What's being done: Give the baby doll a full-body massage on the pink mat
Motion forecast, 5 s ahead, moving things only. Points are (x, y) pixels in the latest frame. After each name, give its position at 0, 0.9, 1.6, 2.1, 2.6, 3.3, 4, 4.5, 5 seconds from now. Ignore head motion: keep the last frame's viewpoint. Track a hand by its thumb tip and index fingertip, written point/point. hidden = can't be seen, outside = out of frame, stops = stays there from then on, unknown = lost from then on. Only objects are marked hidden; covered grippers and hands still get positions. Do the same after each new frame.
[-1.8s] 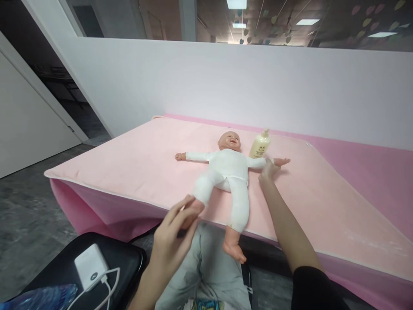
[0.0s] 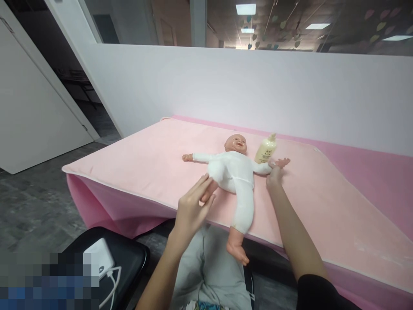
left hand: (212, 194)/(214, 178) (209, 193)/(215, 182) (210, 223)/(220, 213) (222, 177)/(229, 165) (213, 210)/(220, 197) (216, 212)/(224, 200) (218, 190)/(216, 169) (227, 174)/(220, 157) (219, 208)/(207, 192)
right hand: (271, 162)/(280, 156) (269, 160)/(278, 155) (271, 160)/(274, 156) (248, 165)/(248, 157) (269, 161)/(275, 152) (266, 161)/(270, 156) (258, 162)/(261, 157) (255, 164)/(256, 157) unknown

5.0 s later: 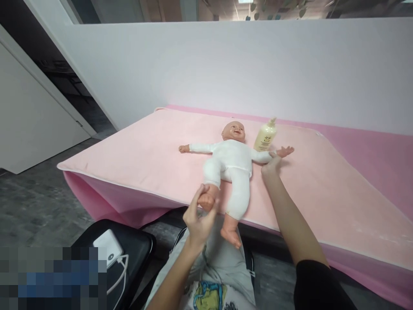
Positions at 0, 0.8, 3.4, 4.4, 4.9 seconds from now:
left hand: (216, 198)/(203, 183) (217, 200)/(209, 183) (197, 198)/(186, 180) (211, 189)/(203, 172) (211, 176)/(203, 161)

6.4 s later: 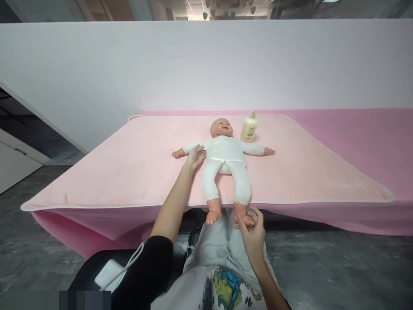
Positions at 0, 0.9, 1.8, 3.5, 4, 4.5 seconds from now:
right hand: (237, 216)/(248, 208) (264, 201)/(277, 193) (251, 199)/(254, 196) (254, 203)/(259, 203) (231, 160)/(234, 154) (244, 206)/(248, 205)

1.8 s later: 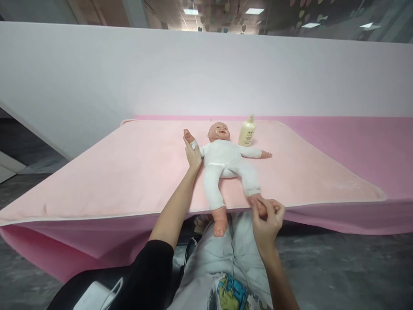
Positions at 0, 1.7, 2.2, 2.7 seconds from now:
left hand: (198, 145)/(183, 135) (192, 147)/(180, 139) (206, 152)/(211, 141) (193, 147)/(183, 141)
right hand: (257, 202)/(259, 198) (259, 206)/(266, 206) (233, 163)/(236, 156) (249, 210)/(255, 208)

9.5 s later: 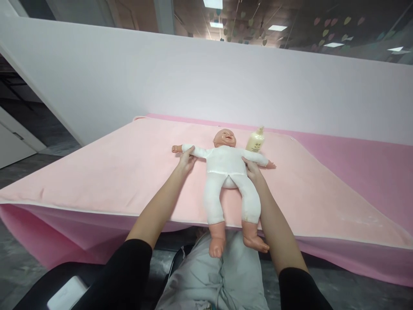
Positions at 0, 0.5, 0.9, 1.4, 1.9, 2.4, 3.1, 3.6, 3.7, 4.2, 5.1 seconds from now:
left hand: (193, 147)/(191, 147) (173, 145)/(169, 147) (172, 146)/(172, 145) (174, 151)/(171, 144) (175, 151)/(171, 144) (175, 152)/(170, 144) (175, 152)/(173, 142) (174, 151)/(171, 142) (172, 150)/(168, 143) (170, 148)/(169, 145) (174, 151)/(174, 146)

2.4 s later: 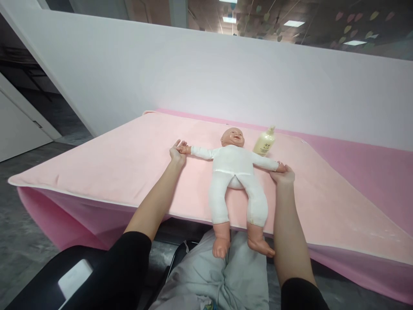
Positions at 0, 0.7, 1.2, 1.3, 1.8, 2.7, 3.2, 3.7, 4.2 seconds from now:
left hand: (182, 148)/(178, 139) (183, 148)/(181, 138) (182, 147)/(179, 138) (179, 145)/(176, 138) (178, 143)/(177, 140) (181, 147)/(182, 141) (182, 149)/(186, 143) (182, 150)/(184, 143) (176, 147)/(170, 141)
right hand: (284, 166)/(284, 165) (285, 166)/(284, 165) (284, 166)/(283, 164) (285, 166)/(284, 164) (290, 167)/(291, 166) (289, 167)/(290, 166) (288, 170)/(292, 164) (280, 168)/(283, 163) (282, 169)/(283, 163)

